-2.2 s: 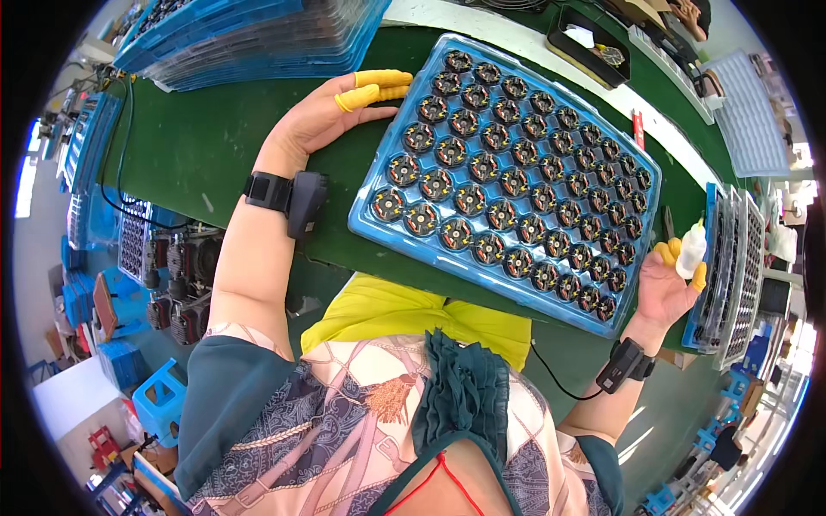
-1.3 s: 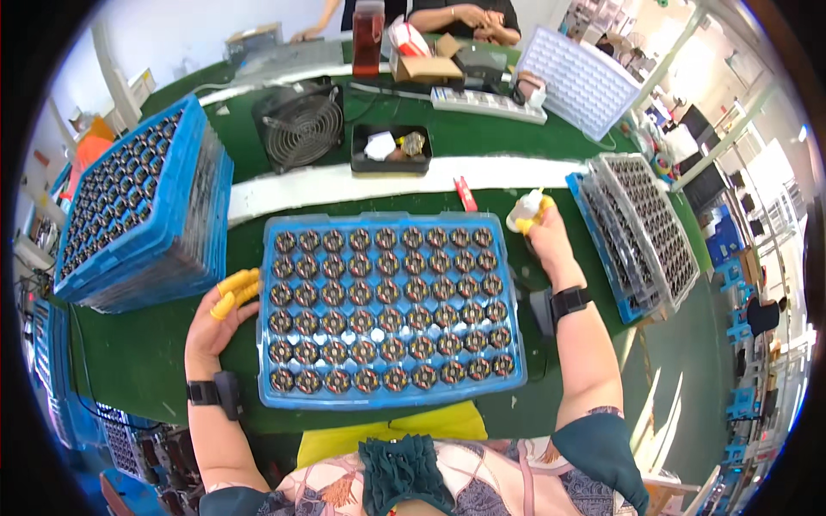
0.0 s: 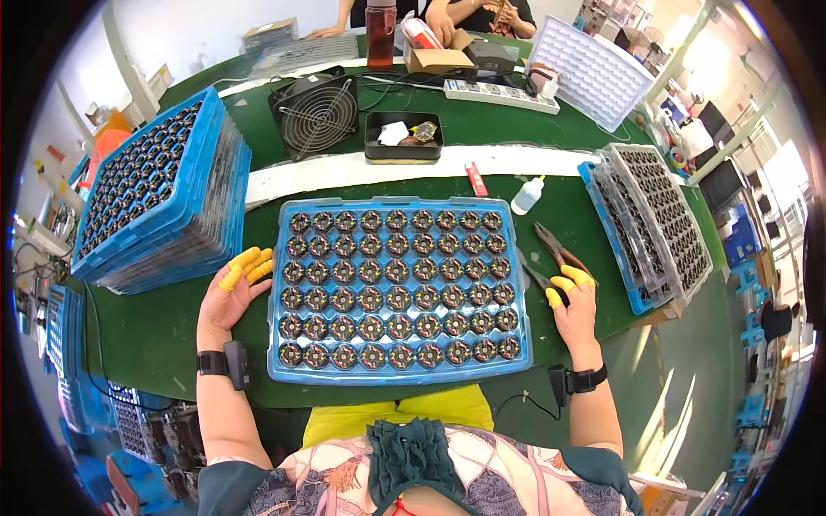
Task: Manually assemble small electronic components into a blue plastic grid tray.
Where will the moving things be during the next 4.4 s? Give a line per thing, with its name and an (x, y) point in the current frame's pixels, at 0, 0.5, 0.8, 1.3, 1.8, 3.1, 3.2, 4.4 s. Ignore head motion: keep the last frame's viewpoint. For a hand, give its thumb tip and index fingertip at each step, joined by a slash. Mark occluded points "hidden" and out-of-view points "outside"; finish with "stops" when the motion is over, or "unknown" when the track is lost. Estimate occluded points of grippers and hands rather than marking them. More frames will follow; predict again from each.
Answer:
needle-nose pliers with blue and yellow handles: (545, 284) (587, 300) (604, 305) (601, 324) (527, 328) (468, 332) (464, 332) (436, 306)
right hand: (551, 295)/(561, 275) (574, 300)/(588, 288) (594, 297)/(600, 290) (594, 312)/(590, 304) (570, 311)/(522, 298) (461, 319)/(443, 309) (455, 320)/(438, 310) (438, 294)/(413, 281)

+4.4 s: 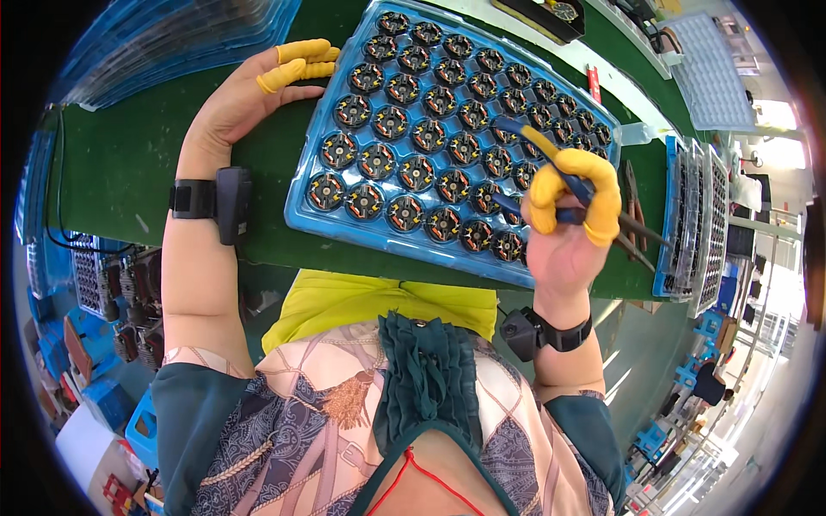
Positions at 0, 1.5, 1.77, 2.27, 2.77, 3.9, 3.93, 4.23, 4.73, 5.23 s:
needle-nose pliers with blue and yellow handles: (581, 204) (503, 142) (503, 146) (510, 139) (648, 238) (630, 240) (627, 235) (600, 206) (582, 217) (621, 229)
right hand: (611, 196)/(564, 159) (488, 107)/(458, 106) (489, 111)/(458, 113) (513, 104)/(478, 102) (680, 229)/(658, 200) (652, 227)/(628, 206) (642, 215)/(619, 197) (605, 177)/(581, 166) (575, 192)/(554, 186) (629, 200)/(611, 187)

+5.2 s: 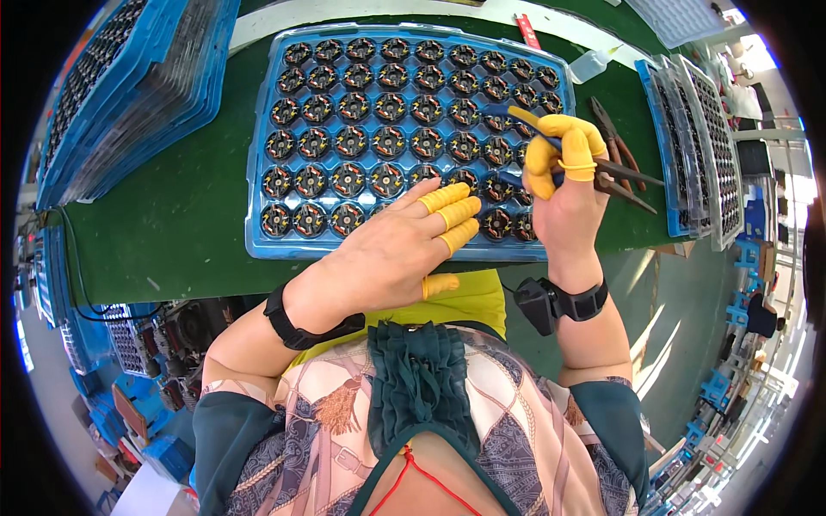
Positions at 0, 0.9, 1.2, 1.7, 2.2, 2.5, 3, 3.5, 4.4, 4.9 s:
needle-nose pliers with blue and yellow handles: (574, 168) (561, 205) (571, 196) (615, 223) (624, 202) (612, 184) (590, 177) (641, 206) (621, 215) (620, 227)
right hand: (573, 133)/(547, 125) (553, 181)/(530, 176) (569, 166)/(544, 167) (630, 202)/(603, 188) (643, 182)/(612, 165) (619, 156)/(592, 145) (587, 152)/(568, 146) (640, 186)/(632, 174) (620, 191)/(608, 183) (609, 201)/(606, 192)

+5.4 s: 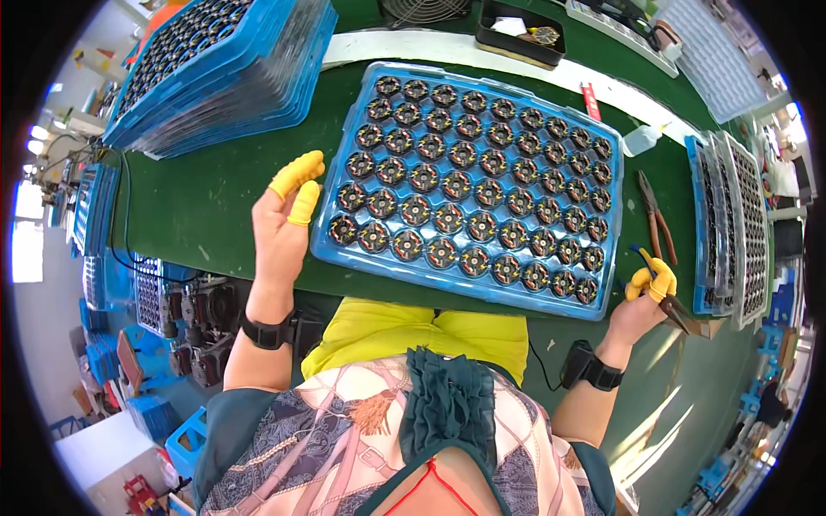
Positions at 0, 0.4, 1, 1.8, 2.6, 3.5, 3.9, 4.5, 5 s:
needle-nose pliers with blue and yellow handles: (658, 292) (660, 282) (654, 264) (569, 115) (434, 90) (485, 93) (478, 97) (592, 108) (657, 231)
left hand: (315, 187)/(316, 157) (326, 192)/(328, 167) (336, 200)/(332, 171) (347, 205)/(337, 174) unknown
right hand: (670, 271)/(653, 260) (671, 264)/(655, 255) (657, 244)/(648, 237) (604, 82)/(543, 76) (420, 60)/(406, 81) (486, 58)/(455, 73) (466, 65)/(448, 83) (601, 71)/(570, 67) (650, 238)/(664, 219)

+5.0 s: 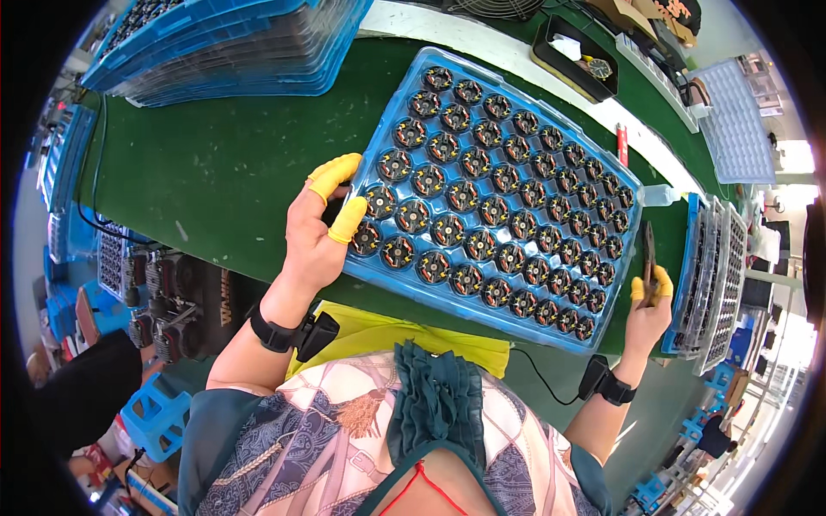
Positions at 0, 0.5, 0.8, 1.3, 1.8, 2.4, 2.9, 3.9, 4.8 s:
needle-nose pliers with blue and yellow handles: (649, 277) (660, 293) (649, 260) (466, 111) (466, 125) (534, 124) (676, 269) (668, 296) (642, 224)
left hand: (363, 203)/(356, 164) (349, 197)/(349, 161) (357, 196)/(355, 162) (369, 202)/(364, 164) (375, 205)/(366, 166) (371, 202)/(366, 164) (357, 193)/(359, 165) (341, 189)/(348, 157) (339, 192)/(345, 158)
right hand: (642, 282)/(658, 269) (657, 285)/(663, 274) (683, 245)/(646, 216) (482, 65)/(431, 81) (471, 81)/(432, 100) (568, 83)/(508, 73) (659, 249)/(665, 233) (684, 284)/(671, 268) (657, 200)/(633, 193)

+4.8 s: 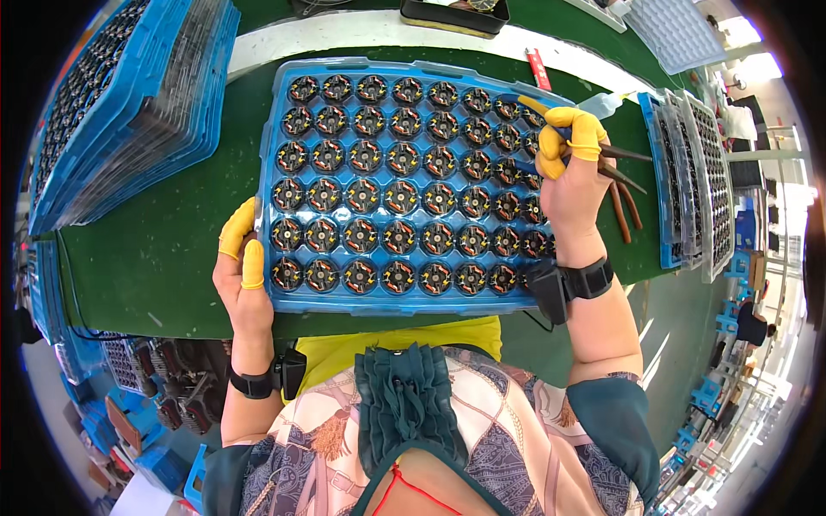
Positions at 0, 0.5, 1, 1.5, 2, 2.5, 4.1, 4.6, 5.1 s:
needle-nose pliers with blue and yellow handles: (577, 148) (574, 134) (553, 129) (600, 154) (584, 182) (634, 189) (604, 160) (582, 101) (577, 111)
right hand: (584, 115)/(554, 118) (583, 100)/(546, 98) (547, 97)/(516, 102) (618, 123)/(579, 118) (592, 148)/(559, 146) (660, 167)/(630, 150) (609, 130)/(588, 125) (586, 73)/(562, 70) (576, 83)/(553, 83)

